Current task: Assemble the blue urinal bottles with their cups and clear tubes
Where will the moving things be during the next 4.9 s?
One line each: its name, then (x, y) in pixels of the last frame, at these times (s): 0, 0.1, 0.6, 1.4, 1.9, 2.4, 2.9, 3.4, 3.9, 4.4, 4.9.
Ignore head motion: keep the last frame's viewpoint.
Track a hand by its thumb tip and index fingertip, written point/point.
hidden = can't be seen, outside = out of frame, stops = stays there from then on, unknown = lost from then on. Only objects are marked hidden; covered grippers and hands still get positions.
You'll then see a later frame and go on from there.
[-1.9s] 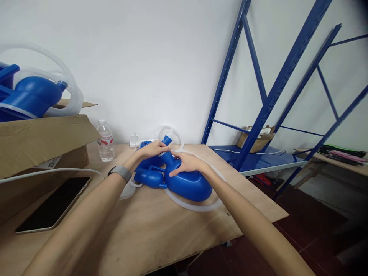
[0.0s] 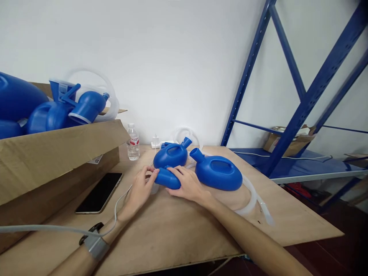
blue urinal bottle: (218, 172) (218, 172) (218, 172) (218, 172) (218, 172) (219, 174) (214, 177) (213, 179) (215, 180) (217, 180) (215, 172)
blue cup with spout: (167, 179) (165, 182) (165, 186) (182, 163) (169, 179) (166, 179) (166, 179) (166, 179) (166, 179) (166, 179) (173, 179)
white plastic ring: hidden hidden hidden (161, 180) (153, 177) (151, 166) (185, 157) (193, 157) (197, 158) (196, 159) (190, 152)
left hand: (157, 169)/(155, 173) (153, 169)/(154, 171) (168, 186)/(161, 162) (153, 167)/(155, 163) (153, 180)/(155, 178) (156, 170)/(150, 171) (187, 156)/(185, 152) (198, 164)/(190, 151) (197, 163)/(191, 151) (196, 162)/(188, 149) (171, 174)/(169, 164)
right hand: (168, 188)/(167, 167) (165, 192)/(164, 169) (162, 200)/(160, 175) (178, 165)/(181, 156) (168, 189)/(168, 169) (197, 156)/(200, 145) (210, 165)/(213, 159) (207, 167)/(210, 161) (207, 166)/(210, 162) (207, 166)/(210, 161) (212, 158)/(215, 151)

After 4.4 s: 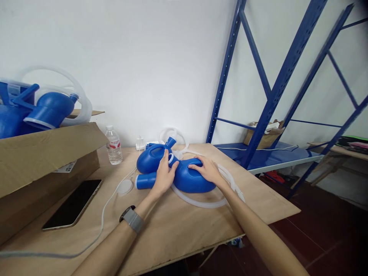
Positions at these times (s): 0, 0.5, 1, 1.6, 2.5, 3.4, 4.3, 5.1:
blue urinal bottle: (193, 176) (193, 169) (185, 165) stops
blue cup with spout: (147, 181) (153, 180) (148, 180) (146, 174) (141, 172) (147, 178) (144, 174) (147, 177)
white plastic ring: (171, 158) (154, 153) stops
clear tube with end cap: (207, 205) (207, 205) (207, 205) (211, 199) (205, 171) (207, 171) (201, 169) (201, 177)
left hand: (177, 160)/(169, 148) (152, 174)/(150, 165) (146, 185)/(143, 173) (142, 170)/(139, 167) (133, 164)/(134, 162) (148, 178)/(140, 170) (140, 169)/(138, 165) (145, 171)/(141, 166)
right hand: (188, 164)/(191, 159) (193, 156)/(196, 148) (200, 185)/(197, 179) (233, 205)/(228, 201) (169, 177)/(164, 172) (172, 175)/(170, 176) (185, 181)/(183, 172) (184, 176)/(179, 182)

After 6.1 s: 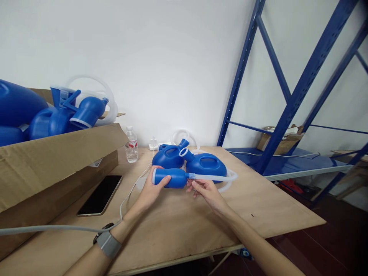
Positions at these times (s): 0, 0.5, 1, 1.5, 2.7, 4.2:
blue cup with spout: (171, 178) (170, 176) (171, 177) (171, 178) (178, 185) (180, 194)
clear tube with end cap: (221, 179) (220, 179) (220, 181) (220, 179) (225, 183) (231, 171)
small metal hose clamp: (192, 177) (190, 176) (191, 178) (192, 176) (197, 182) (201, 194)
left hand: (168, 174)/(162, 169) (168, 174)/(162, 168) (168, 175)/(163, 169) (170, 178)/(163, 170) (170, 195)/(175, 187) (171, 195)/(177, 186)
right hand: (191, 180)/(186, 182) (194, 173)/(185, 186) (189, 179)/(190, 189) (190, 178)/(195, 187) (195, 182)/(205, 191) (198, 191)/(195, 194)

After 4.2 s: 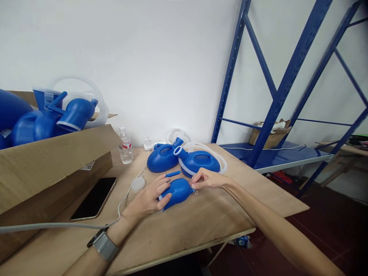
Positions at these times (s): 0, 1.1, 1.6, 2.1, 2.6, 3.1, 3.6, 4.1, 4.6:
blue urinal bottle: (200, 163) (203, 166) (211, 166) stops
blue cup with spout: (176, 192) (180, 189) (197, 188) stops
clear tube with end cap: (223, 166) (226, 181) (226, 181) (226, 181) (217, 180) (229, 184) (233, 188) (227, 184) (213, 189)
translucent lid with strap: (138, 184) (138, 184) (144, 180) (150, 177) (163, 183) (163, 182) (167, 181) (165, 181) (160, 184)
small metal hose clamp: (195, 190) (213, 190) stops
left hand: (166, 193)/(172, 184) (171, 193)/(173, 174) (147, 182)/(143, 180) (154, 179)/(152, 174) (169, 189)/(171, 177) (168, 187)/(169, 172) (167, 187)/(169, 172) (166, 186)/(168, 175) (168, 160)/(169, 156)
right hand: (192, 187)/(190, 190) (191, 164)/(191, 151) (198, 144)/(200, 148) unknown

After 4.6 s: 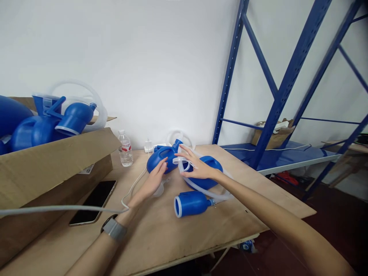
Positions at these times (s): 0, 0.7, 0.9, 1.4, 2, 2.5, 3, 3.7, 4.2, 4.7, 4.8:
blue urinal bottle: (205, 172) (197, 175) (197, 175) (198, 178) (197, 180) (201, 180) (203, 179) stops
clear tube with end cap: (212, 194) (204, 194) (203, 194) (206, 198) (205, 199) (209, 199) (212, 200) stops
left hand: (166, 163)/(168, 159) (163, 158)/(160, 163) (161, 158)/(159, 162) (176, 168)/(173, 167) (180, 170)/(178, 157) (178, 169)/(177, 156) (179, 169)/(178, 157) (186, 159)/(185, 164) stops
right hand: (180, 175)/(174, 154) (174, 173)/(167, 152) (176, 176)/(170, 153) (185, 172)/(181, 163) (183, 172)/(182, 162) (183, 169)/(182, 162) (185, 166)/(182, 163) (188, 164)/(186, 164) stops

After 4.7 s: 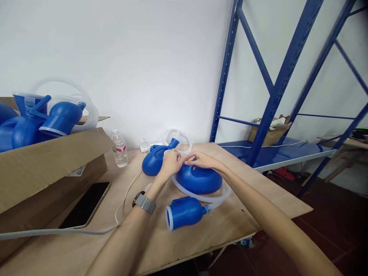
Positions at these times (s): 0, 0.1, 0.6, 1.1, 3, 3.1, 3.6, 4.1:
blue urinal bottle: (198, 179) (199, 178) (199, 178) (199, 178) (209, 165) stops
blue cup with spout: (186, 212) (186, 212) (186, 212) (186, 212) (170, 174) (169, 175) (166, 177) (165, 175)
clear tube with end cap: (208, 199) (208, 198) (207, 198) (207, 199) (219, 167) stops
translucent lid with strap: (148, 187) (148, 187) (148, 187) (148, 187) hidden (143, 175) (152, 175) (152, 175)
right hand: (183, 164)/(181, 164) (183, 164)/(182, 165) (183, 166)/(185, 163) (183, 166)/(187, 162) (174, 184)/(169, 165) (174, 184)/(168, 165) (175, 185)/(166, 170) (175, 183)/(165, 170)

